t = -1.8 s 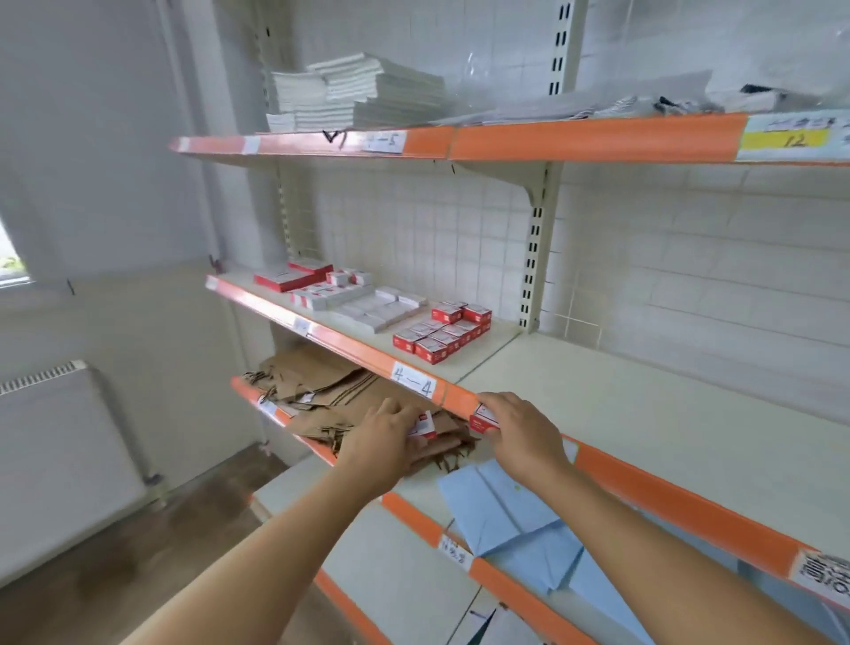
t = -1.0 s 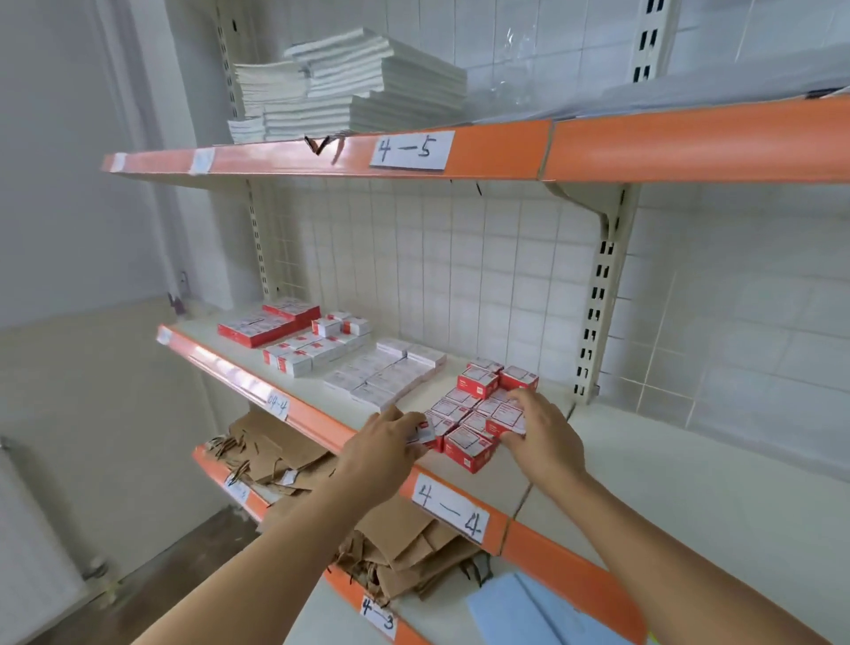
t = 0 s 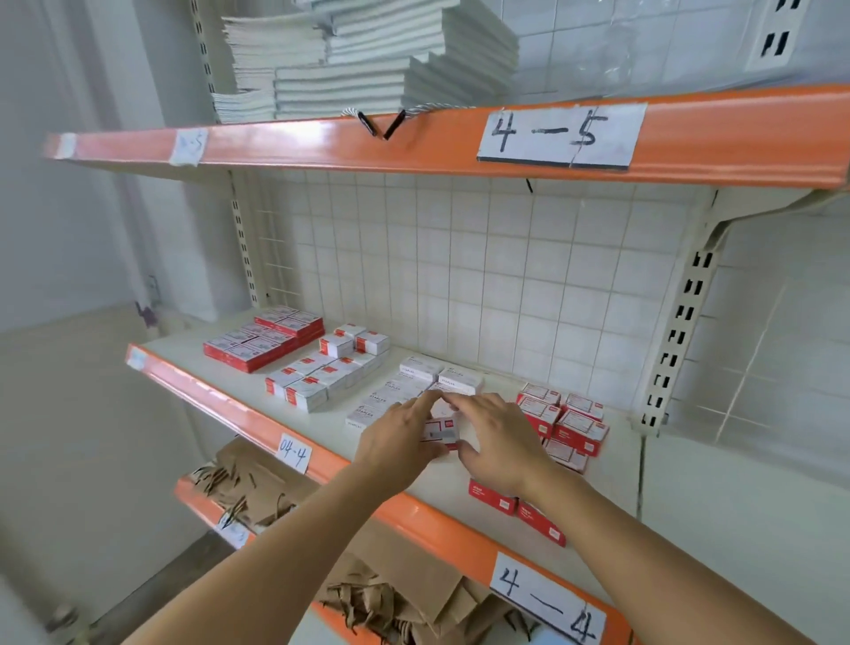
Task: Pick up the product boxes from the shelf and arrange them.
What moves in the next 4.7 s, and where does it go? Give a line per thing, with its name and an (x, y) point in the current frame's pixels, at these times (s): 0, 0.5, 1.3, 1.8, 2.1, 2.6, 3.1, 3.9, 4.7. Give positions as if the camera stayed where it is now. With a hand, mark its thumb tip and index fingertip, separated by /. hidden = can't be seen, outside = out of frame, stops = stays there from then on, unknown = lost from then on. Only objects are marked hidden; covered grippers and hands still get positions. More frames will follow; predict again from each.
flat red staple box: (440, 428) (287, 414) (209, 359) (259, 332) (268, 330) (267, 319) (255, 327) stops
left hand: (447, 435)/(443, 385) (270, 421)/(268, 380) (176, 356)/(187, 334) (231, 328)/(242, 309) (245, 325)/(254, 306) (257, 320)/(272, 303) (330, 381)/(366, 358) outside outside
right hand: (453, 435)/(441, 386) (290, 417)/(289, 388) (194, 357)/(205, 343) (250, 329)/(258, 312) (259, 325)/(267, 313) (261, 320)/(284, 306) (345, 403)/(390, 382) outside unknown

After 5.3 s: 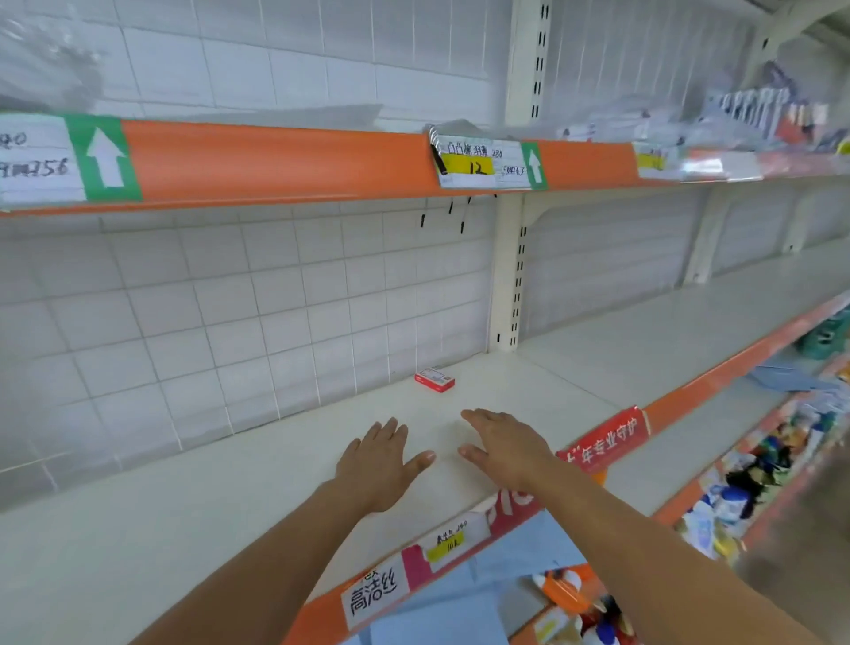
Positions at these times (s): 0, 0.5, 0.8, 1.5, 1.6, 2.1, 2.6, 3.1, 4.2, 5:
flat red staple box: (434, 380) (434, 380) (430, 379) (340, 426) (304, 453) outside hidden hidden hidden hidden
left hand: (429, 451)/(403, 419) (415, 414)/(388, 393) (415, 406)/(384, 390) (330, 462)/(278, 450) (296, 486)/(236, 476) outside unknown
right hand: (458, 442)/(460, 405) (446, 397)/(446, 375) (432, 387)/(435, 373) (356, 425)/(335, 408) (319, 449)/(292, 432) outside unknown

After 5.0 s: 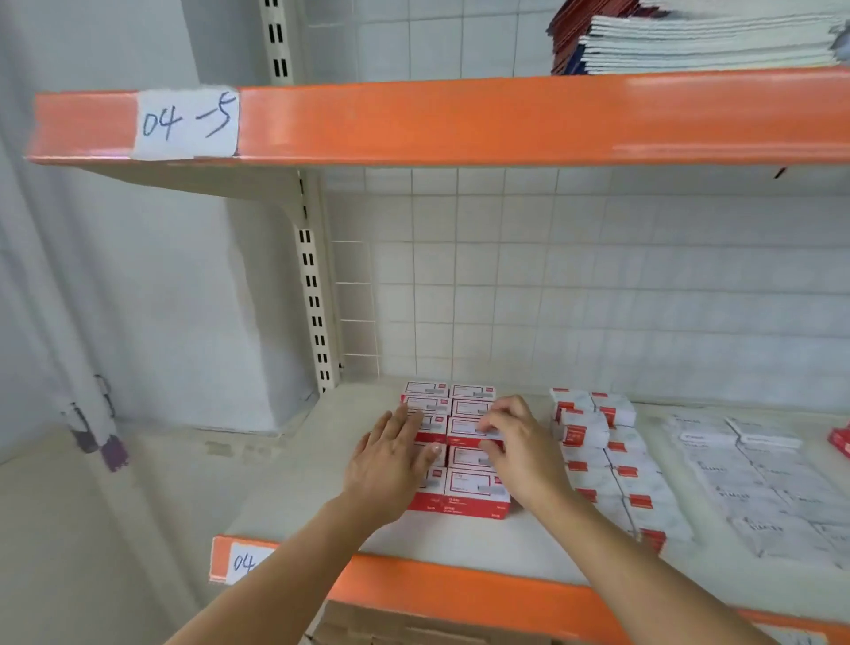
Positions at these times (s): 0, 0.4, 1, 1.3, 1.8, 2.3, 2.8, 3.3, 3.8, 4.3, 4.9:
flat red staple box: (428, 485) (419, 484) (423, 484) (424, 458) (426, 449) (423, 448) (414, 445) stops
flat red staple box: (477, 489) (469, 486) (475, 493) (483, 463) (472, 453) stops
flat red staple box: (473, 459) (473, 459) (473, 459) (473, 459) (473, 459) (457, 500) (450, 498) (413, 480) stops
left hand: (434, 440)/(418, 404) (444, 468)/(419, 447) (434, 478)/(439, 447) (417, 473)/(420, 453) (420, 456)/(436, 429) (411, 458)/(410, 439) (392, 440)/(404, 432) (383, 433)/(399, 420) (386, 375)/(415, 399) (389, 374)/(417, 395) (372, 381)/(400, 392)
right hand: (481, 438)/(475, 429) (467, 461)/(474, 443) (464, 499)/(474, 462) (481, 476)/(489, 441) (477, 461)/(483, 438) (454, 500)/(464, 468) (453, 503)/(454, 475) (406, 507)/(421, 471) (503, 377)/(515, 393) (495, 379)/(474, 394) (522, 396)/(524, 386)

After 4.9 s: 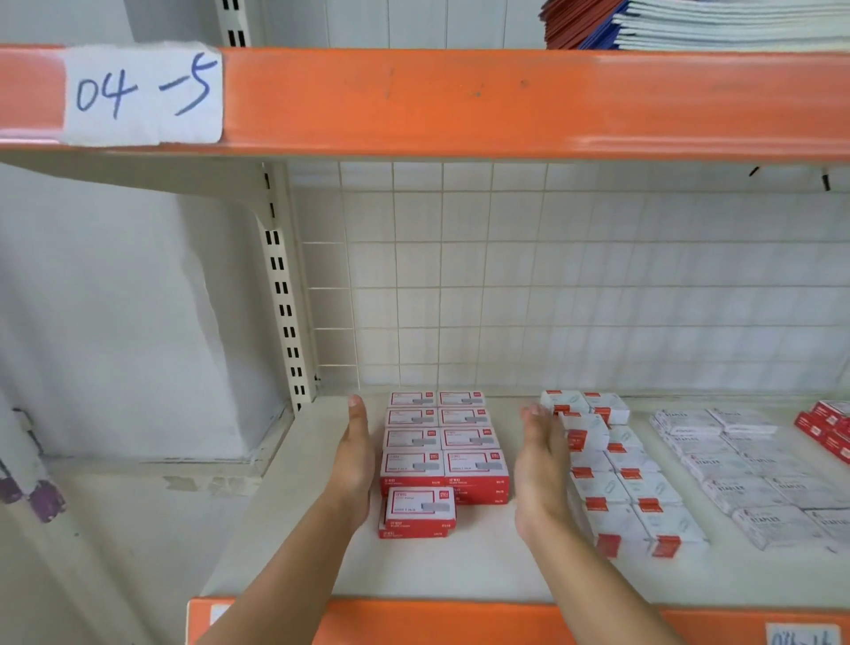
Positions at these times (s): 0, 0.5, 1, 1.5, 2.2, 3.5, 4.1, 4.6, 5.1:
small white and orange box: (619, 535) (619, 535) (619, 535) (619, 535) (619, 535) (616, 472) (602, 428) (610, 449) (615, 451)
small white and orange box: (675, 535) (675, 535) (675, 535) (675, 535) hidden (712, 504) (635, 426) (659, 424) (659, 424)
left hand: (362, 398)/(389, 406) (360, 444)/(416, 458) (359, 441)/(386, 435) (373, 416)/(417, 437) (551, 454)/(553, 437) (619, 484)/(603, 444) (597, 454)/(594, 423) (587, 468)/(585, 448) (576, 458)/(584, 449)
right hand: (526, 405)/(524, 393) (442, 511)/(445, 492) (482, 491)/(485, 468) (488, 412)/(489, 413) (606, 439)/(595, 427) (683, 510)/(679, 470) (615, 431)/(608, 402) (636, 500)/(643, 473) (651, 515)/(643, 475)

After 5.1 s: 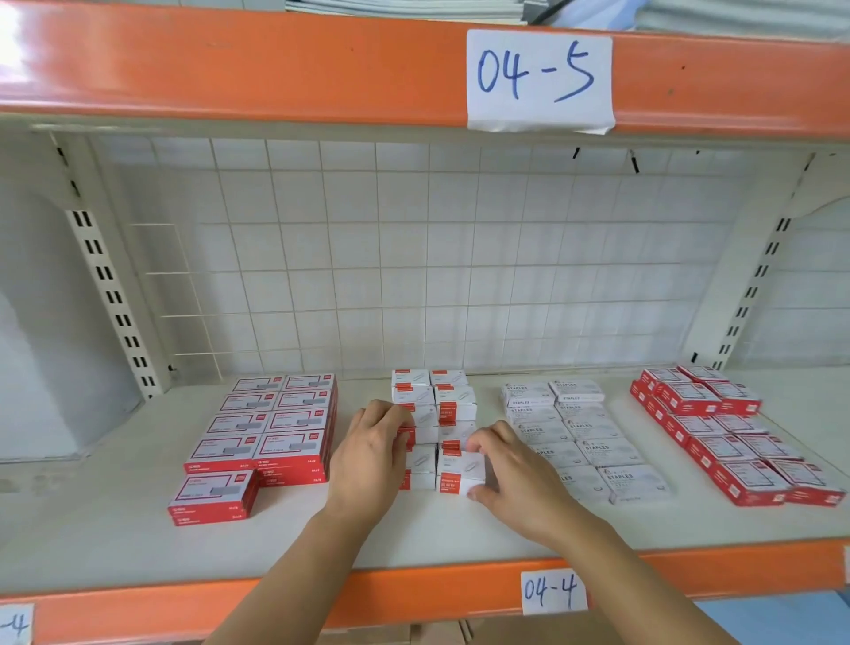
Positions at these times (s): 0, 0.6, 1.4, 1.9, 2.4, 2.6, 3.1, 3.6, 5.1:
small white and orange box: (461, 469) (460, 431) (456, 423) stops
left hand: (397, 432)/(406, 423) (438, 476)/(423, 399) (398, 383)/(387, 370) (390, 368)/(437, 381) (407, 474)/(385, 453) (415, 474)/(385, 451) (416, 457)/(396, 431) (412, 464)/(388, 460) (584, 477)/(572, 450)
right hand: (463, 482)/(461, 444) (471, 433)/(461, 404) (463, 381)/(487, 372) (468, 373)/(468, 371) (477, 391)/(469, 385) (472, 398)/(456, 400) (470, 395)/(487, 381) (426, 458)/(434, 445) (587, 427)/(582, 423)

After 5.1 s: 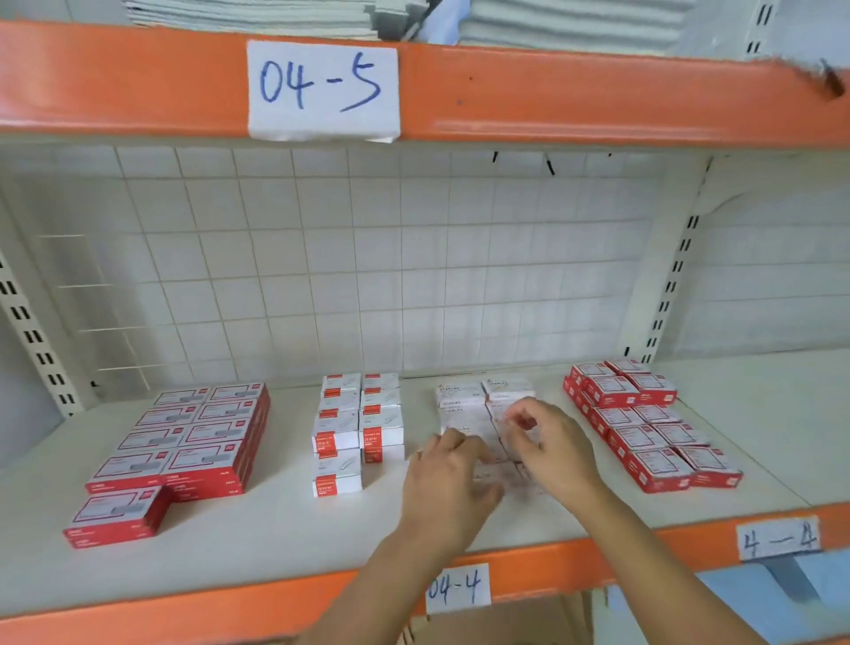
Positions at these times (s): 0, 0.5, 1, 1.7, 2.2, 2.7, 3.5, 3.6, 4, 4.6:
flat white staples box: (495, 476) (505, 485) (483, 404) (474, 403) stops
flat white staples box: hidden (552, 478) (533, 405) (514, 399) stops
flat white staples box: (483, 454) (483, 454) (483, 454) (490, 453) (493, 467) (488, 424) (480, 422) stops
flat white staples box: (534, 448) (534, 448) (534, 448) (529, 447) (539, 465) (525, 421) (518, 419) stops
left hand: (499, 473)/(491, 447) (515, 488)/(495, 448) (483, 406)/(476, 378) (507, 448)/(482, 426) (496, 466)/(487, 431) (487, 425)/(486, 394) (462, 350)/(453, 365) (458, 348)/(455, 365) (485, 387)/(438, 369) (488, 430)/(447, 377)
right hand: (507, 424)/(503, 420) (538, 488)/(532, 449) (533, 411)/(525, 382) (517, 444)/(521, 427) (537, 473)/(530, 439) (530, 423)/(521, 396) (518, 359)/(515, 359) (517, 359)/(513, 360) (526, 370)/(527, 366) (514, 372)/(518, 366)

